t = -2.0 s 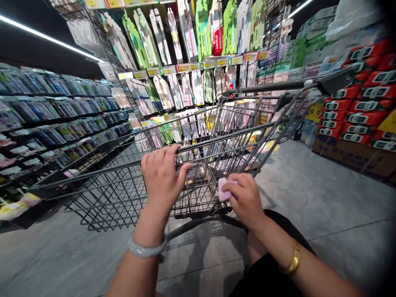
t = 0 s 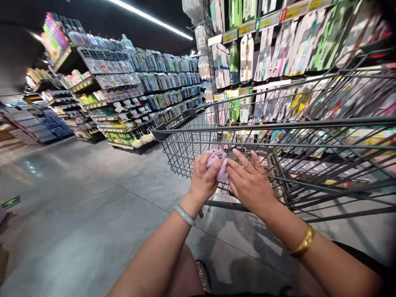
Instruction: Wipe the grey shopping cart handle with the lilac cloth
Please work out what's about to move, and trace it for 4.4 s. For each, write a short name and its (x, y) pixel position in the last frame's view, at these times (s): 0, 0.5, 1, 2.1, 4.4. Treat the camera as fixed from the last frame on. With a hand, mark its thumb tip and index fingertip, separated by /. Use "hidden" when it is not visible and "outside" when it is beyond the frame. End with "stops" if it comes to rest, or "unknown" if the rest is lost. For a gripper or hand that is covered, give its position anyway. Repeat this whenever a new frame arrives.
lilac cloth: (218, 164) (195, 163) (197, 163) (186, 159) (183, 166)
grey wire shopping cart: (260, 153) (260, 153) (260, 153) (261, 149) (245, 149)
left hand: (218, 171)/(222, 161) (199, 165)/(197, 158) (202, 161)/(198, 154) (187, 154)/(182, 148) (180, 157)/(176, 155)
right hand: (229, 178)/(224, 169) (226, 180)/(225, 179) (224, 182)/(223, 180) (233, 184)/(228, 174) (232, 182)/(232, 181)

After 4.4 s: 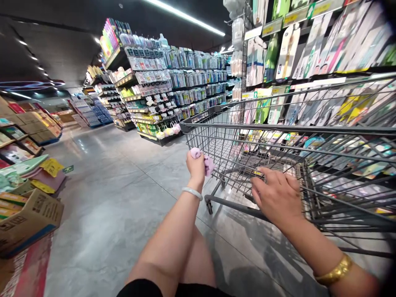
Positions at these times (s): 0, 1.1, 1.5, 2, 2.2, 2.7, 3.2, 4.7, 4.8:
lilac cloth: (203, 161) (235, 168) (248, 177) (254, 165) (267, 164) (394, 144) (337, 159) (345, 183) (327, 188)
grey wire shopping cart: (275, 153) (289, 151) (293, 152) (310, 150) (310, 150) (296, 155) (295, 151) (305, 151) (303, 152)
left hand: (201, 152)/(197, 149) (236, 171)/(239, 164) (245, 175)/(248, 167) (256, 168)/(251, 151) (280, 176)/(258, 147) (252, 163)/(264, 155) (253, 167)/(257, 157) (280, 186)/(289, 175) (282, 185)/(293, 174)
right hand: (255, 185)/(256, 184) (254, 184)/(254, 182) (258, 185)/(256, 181) (263, 185)/(266, 167) (250, 202)/(265, 167) (345, 169)/(350, 157) (309, 175)/(307, 168) (350, 201)/(339, 196) (340, 203)/(329, 198)

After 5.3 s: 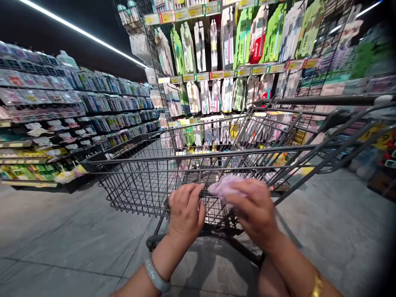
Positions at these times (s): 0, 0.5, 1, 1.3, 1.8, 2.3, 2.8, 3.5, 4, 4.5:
lilac cloth: (228, 189) (269, 179) (260, 183) (226, 193) (263, 167) (255, 174) (258, 182) (270, 186) (322, 154) outside
grey wire shopping cart: (207, 169) (211, 173) (209, 169) (207, 172) (208, 172) (207, 169) (199, 173) (202, 172) (196, 172) (208, 171)
left hand: (199, 200)/(202, 186) (204, 208)/(204, 187) (205, 210)/(203, 187) (204, 210)/(202, 186) (202, 212)/(203, 188) (201, 211)/(204, 189) (200, 211)/(203, 190) (199, 206)/(203, 189) (199, 205)/(203, 188) (214, 191)/(225, 177)
right hand: (234, 199)/(228, 197) (260, 189)/(258, 186) (251, 192)/(252, 188) (226, 206)/(219, 205) (257, 177)/(256, 172) (253, 183)/(254, 180) (262, 193)/(256, 190) (286, 199)/(278, 195) (325, 172)/(320, 167) outside

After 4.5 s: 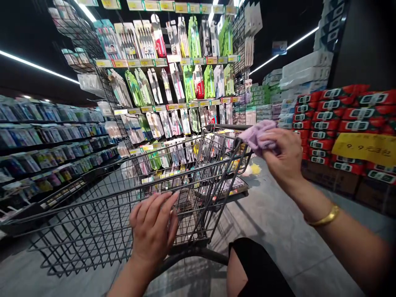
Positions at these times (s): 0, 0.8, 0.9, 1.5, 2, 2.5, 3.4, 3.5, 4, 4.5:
lilac cloth: (259, 137) (225, 158) (241, 153) (258, 134) (203, 146) (194, 146) (198, 141) (197, 144) stops
grey wire shopping cart: (167, 194) (165, 195) (166, 199) (164, 199) (149, 193) (133, 191) (124, 199) (122, 200) (119, 201) (119, 195)
left hand: (172, 209)/(177, 195) (197, 173)/(182, 181) (194, 176)/(179, 184) (177, 188)/(170, 180) (187, 180)/(185, 184) (152, 197)/(166, 201) (149, 200)/(158, 212) (150, 199)/(157, 212) (137, 207)/(151, 214) (119, 215)/(147, 214)
right hand: (263, 146)/(260, 141) (230, 176)/(222, 179) (247, 167)/(240, 169) (251, 125)/(252, 124) (203, 145)/(183, 149) (194, 136)/(183, 144) (196, 135)/(191, 136) (193, 138)/(189, 137) (192, 138)/(186, 136) (185, 138)/(185, 136)

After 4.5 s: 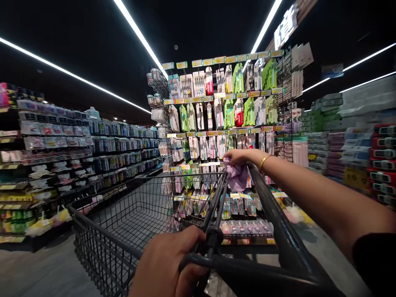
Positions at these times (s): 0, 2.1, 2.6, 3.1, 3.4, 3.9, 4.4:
lilac cloth: (236, 174) hidden hidden (293, 186) (288, 184) (262, 215) (258, 241)
grey wire shopping cart: (189, 231) (181, 235) (178, 232) (193, 219) (194, 222) (192, 222) (195, 232)
left hand: (203, 265)/(205, 258) (251, 221)/(230, 224) (260, 200)/(242, 205) (275, 201)/(257, 196) (217, 209)/(208, 209) (213, 211)/(202, 220) (230, 230)/(237, 217)

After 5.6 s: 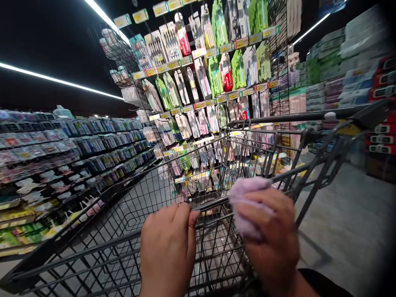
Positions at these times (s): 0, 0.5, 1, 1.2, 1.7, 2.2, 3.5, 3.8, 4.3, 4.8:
lilac cloth: (250, 205) (268, 196) (273, 196) (234, 215) (226, 212) (234, 206) (255, 194) (229, 213) (225, 215) (226, 218)
grey wire shopping cart: (189, 219) (190, 221) (192, 225) (190, 222) (194, 214) (189, 211) (204, 202) (204, 202) (207, 201) (202, 201)
left hand: (194, 212)/(189, 225) (196, 212)/(193, 223) (203, 212)/(195, 223) (200, 212)/(190, 220) (188, 206)/(183, 205) (188, 206)/(182, 195) (211, 217)/(210, 201) (207, 213)/(208, 201) (206, 213)/(205, 199) (208, 215)/(204, 199)
right hand: (242, 212)/(236, 210) (258, 203)/(260, 199) (255, 204)/(262, 198) (234, 224)/(230, 222) (224, 223)/(219, 224) (226, 218)/(222, 218) (248, 204)/(246, 203) (226, 222)/(221, 223) (222, 227)/(216, 228) (226, 226)/(220, 226)

